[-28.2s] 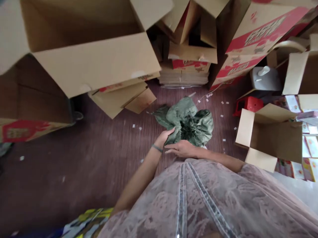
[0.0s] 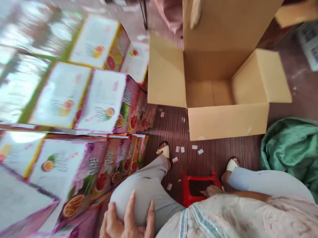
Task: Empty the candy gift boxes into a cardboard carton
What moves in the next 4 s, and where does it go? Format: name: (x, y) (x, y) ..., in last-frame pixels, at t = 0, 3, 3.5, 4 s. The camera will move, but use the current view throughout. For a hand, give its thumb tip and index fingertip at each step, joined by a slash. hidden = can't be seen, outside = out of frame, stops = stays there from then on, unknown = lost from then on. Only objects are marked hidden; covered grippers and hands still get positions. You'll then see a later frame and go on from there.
small open cardboard carton: (219, 83) (220, 141) (219, 162) (219, 162)
red plastic stool: (199, 188) (208, 190) hidden hidden
pink and white candy gift box: (22, 206) (22, 206) (22, 206) outside
left hand: (148, 202)/(129, 196) (197, 167)/(194, 160) (118, 189)/(52, 196) outside

